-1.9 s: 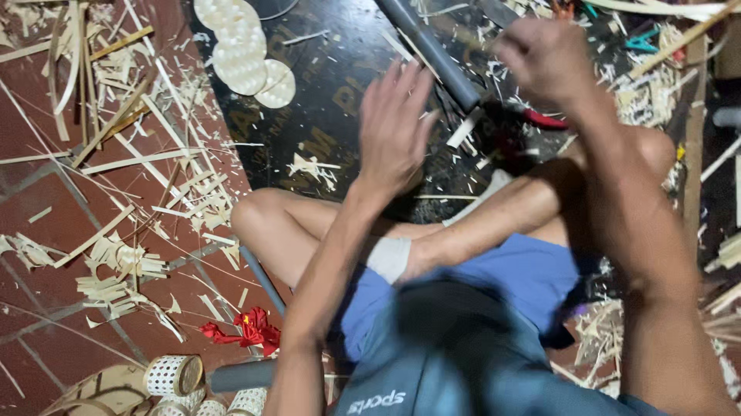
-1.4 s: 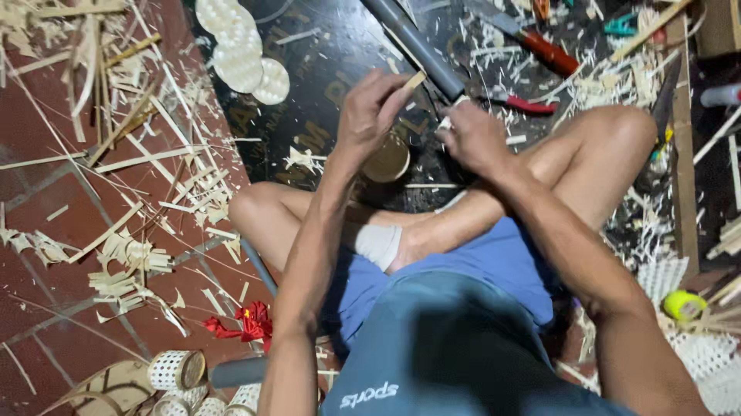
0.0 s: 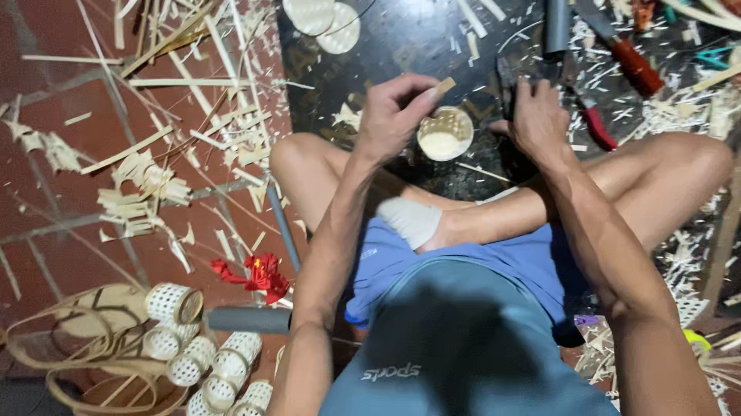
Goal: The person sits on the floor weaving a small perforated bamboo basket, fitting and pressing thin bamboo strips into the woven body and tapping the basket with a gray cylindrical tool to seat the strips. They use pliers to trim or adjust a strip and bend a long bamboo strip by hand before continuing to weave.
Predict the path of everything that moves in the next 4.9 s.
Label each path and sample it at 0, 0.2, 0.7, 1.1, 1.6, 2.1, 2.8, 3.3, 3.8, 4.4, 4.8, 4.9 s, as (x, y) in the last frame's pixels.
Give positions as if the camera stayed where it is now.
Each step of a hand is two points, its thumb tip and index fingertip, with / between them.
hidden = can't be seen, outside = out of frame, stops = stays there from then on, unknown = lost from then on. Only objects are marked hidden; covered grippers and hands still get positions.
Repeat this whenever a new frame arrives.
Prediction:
long flat bamboo strip: (438, 90) (444, 83) (465, 68) (462, 85) (463, 91) (456, 90) (412, 89) (448, 92) (456, 105) (454, 102) (456, 113) (456, 116)
black pliers: (507, 90) (507, 88) (494, 97) (487, 114) (488, 124) (486, 119) (515, 129) (500, 107) (490, 126) (486, 131) (487, 135) (485, 141)
left hand: (434, 92)/(440, 88) (441, 87)/(447, 81) (461, 71)/(468, 70) (459, 86)/(460, 92) (460, 93)/(455, 96) (452, 90)/(451, 92) (317, 71)/(321, 64) (441, 97)/(452, 85) (457, 107)/(461, 109) (455, 101)/(454, 107) (457, 113)/(450, 116) (456, 118)/(450, 120)
right hand: (488, 111)/(519, 73) (504, 106)/(521, 88) (507, 137)/(504, 114) (499, 156)/(494, 141) (495, 170)/(489, 158) (496, 158)/(500, 145) (501, 161)/(503, 147) (523, 147)/(518, 129) (512, 163)/(513, 155) (496, 169)/(498, 154) (499, 179)/(498, 164) (498, 186)/(495, 175)

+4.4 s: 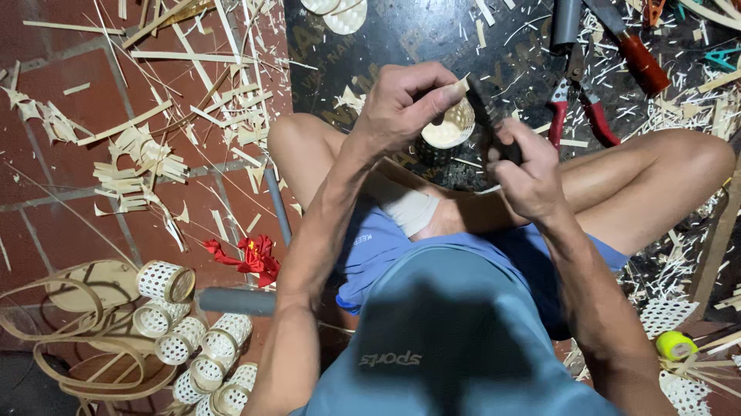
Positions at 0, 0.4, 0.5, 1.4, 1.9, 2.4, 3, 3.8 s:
small perforated bamboo basket: (447, 124) (447, 124) (447, 124) (447, 124) (455, 133) (459, 133) (460, 137) (462, 141)
long flat bamboo strip: (459, 88) (459, 99) (458, 103) (424, 97) (639, 100) (567, 134) (560, 141) (478, 137)
black pliers: (489, 119) (489, 124) (486, 130) (489, 69) (506, 112) stops
left hand: (460, 89)/(458, 96) (461, 102)/(454, 104) (460, 106)/(453, 109) (281, 64)/(305, 77) (436, 125)/(429, 115) (450, 108)/(456, 77) (442, 125)/(438, 110) (449, 182)/(455, 172)
right hand: (496, 162)/(499, 147) (499, 173)/(499, 158) (497, 180)/(495, 169) (516, 98)/(514, 76) (727, 140)/(710, 144) (707, 162)/(686, 157) (688, 150)/(666, 147) (485, 192)/(494, 182)

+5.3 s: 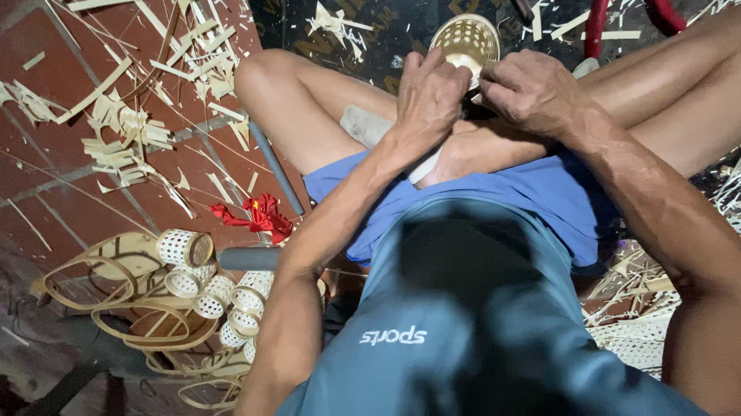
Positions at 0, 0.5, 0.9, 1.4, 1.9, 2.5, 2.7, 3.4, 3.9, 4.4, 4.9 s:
small perforated bamboo basket: (464, 52) (460, 54) (461, 55) (458, 62) (459, 64) (455, 64) (454, 64) (449, 69) (450, 67) (455, 65) (455, 63)
long flat bamboo strip: (467, 20) (458, 21) (458, 22) (456, 31) (454, 35) (450, 36) (449, 35) (446, 42) (448, 38) stops
left hand: (462, 84)/(460, 85) (464, 89)/(464, 88) (460, 89)/(462, 78) (463, 113)/(463, 97) (461, 99)/(462, 96) (456, 103)/(462, 97) (457, 104)/(460, 97) (450, 116)/(453, 105) (439, 109)/(453, 79) (439, 102)/(459, 58) (441, 104)/(456, 63)
right hand: (493, 98)/(486, 83) (505, 92)/(497, 81) (500, 92)/(495, 82) (488, 116)/(488, 104) (495, 107)/(496, 98) (490, 105)/(489, 94) (487, 108)/(486, 94) (486, 108)/(477, 98) (471, 114)/(472, 99) (462, 113)/(458, 99) (459, 112)/(461, 97)

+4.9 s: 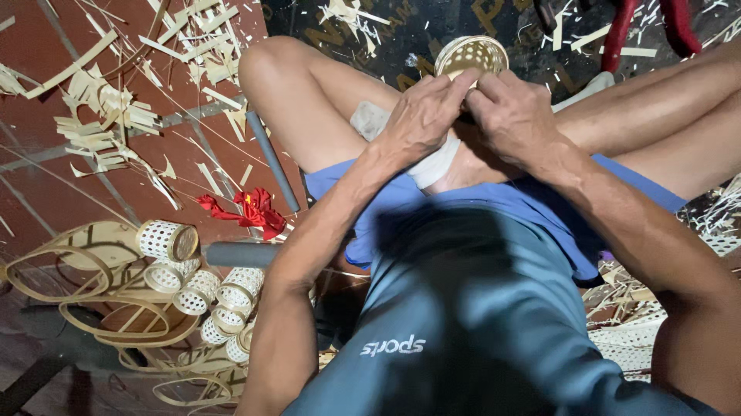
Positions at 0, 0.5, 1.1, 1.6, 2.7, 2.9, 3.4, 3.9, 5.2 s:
small perforated bamboo basket: (471, 67) (470, 66) (467, 75) (470, 71) (448, 107) (456, 120) (450, 131) (443, 132) (435, 128)
long flat bamboo strip: (472, 40) (471, 40) (474, 47) (473, 42) (449, 74) (444, 98) (443, 111) (445, 97) (431, 95)
left hand: (454, 108)/(475, 68) (454, 109)/(466, 83) (452, 116)/(467, 69) (454, 110)/(454, 104) (434, 160)/(445, 142) (440, 176)/(447, 163) (442, 187)/(446, 175) (427, 180)/(443, 167) (415, 173)/(428, 157)
right hand: (471, 118)/(475, 103) (464, 120)/(470, 102) (462, 125)/(466, 114) (489, 109)/(477, 99) (473, 111)/(474, 95) (472, 105)/(470, 89) (461, 115)/(470, 103) (498, 95)/(492, 89) (456, 168)/(463, 157)

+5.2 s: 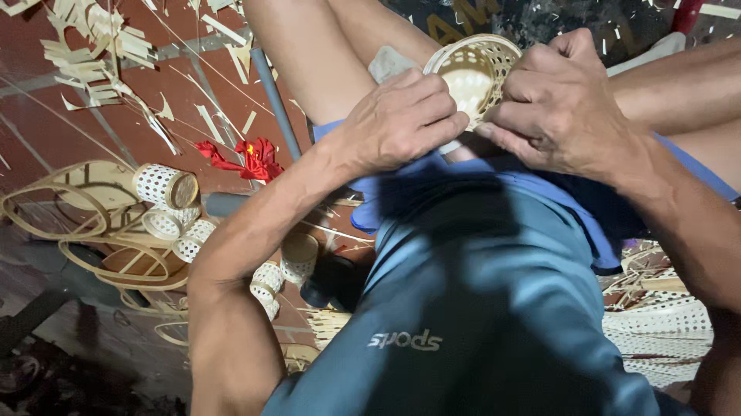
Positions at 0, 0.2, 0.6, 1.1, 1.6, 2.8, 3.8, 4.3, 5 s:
small perforated bamboo basket: (472, 83) (471, 85) (470, 85) (466, 50) (471, 34) (468, 91) outside (503, 32) (506, 18)
long flat bamboo strip: (474, 40) (475, 44) (471, 44) (467, 4) (494, 38) (472, 49) (525, 5) outside outside
red-handled shears: (689, 15) (689, 15) (689, 15) (689, 15) (689, 15) (689, 15) (689, 15) (689, 15) outside
left hand: (443, 136)/(461, 118) (442, 136)/(460, 122) (442, 135)/(456, 120) (438, 102)/(444, 84) (455, 50)/(476, 15) (452, 157)/(438, 143) (499, 64)/(508, 48) (479, 86)/(478, 81) outside
right hand: (490, 134)/(501, 121) (485, 137)/(496, 124) (487, 134)/(483, 117) (485, 106)/(484, 79) (539, 42)/(513, 8) (512, 136)/(504, 121) (530, 72)/(515, 45) (593, 15)/outside outside

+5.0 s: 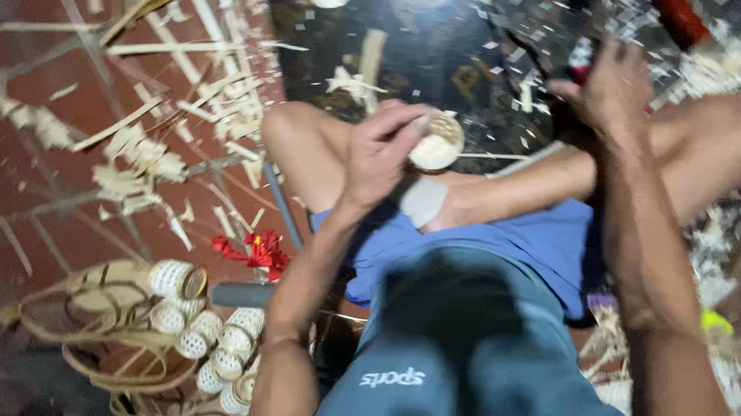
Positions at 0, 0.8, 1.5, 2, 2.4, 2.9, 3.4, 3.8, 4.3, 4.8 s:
long flat bamboo strip: (372, 64) (360, 59) (363, 67) (442, 109) (452, 148) (445, 126) (432, 112) (436, 114) (433, 114) (430, 117)
red-handled shears: (588, 60) (494, 167) (534, 143) (560, 87) stops
left hand: (424, 128)/(431, 116) (451, 119)/(453, 106) (437, 127)/(442, 120) (318, 193)/(331, 204) (324, 188)/(342, 198) (438, 190)/(441, 176) (425, 174)/(426, 162) (439, 175)/(439, 164) (439, 169)/(441, 163) (432, 171)/(435, 167)
right hand: (551, 85)/(607, 29) (498, 188)/(499, 119) (527, 153)/(539, 100) (540, 70)/(533, 49) (568, 116)/(532, 116) (478, 181)/(467, 173) (470, 173)/(461, 164) (474, 176)/(465, 169) (474, 175)/(466, 166) (471, 173)/(462, 163)

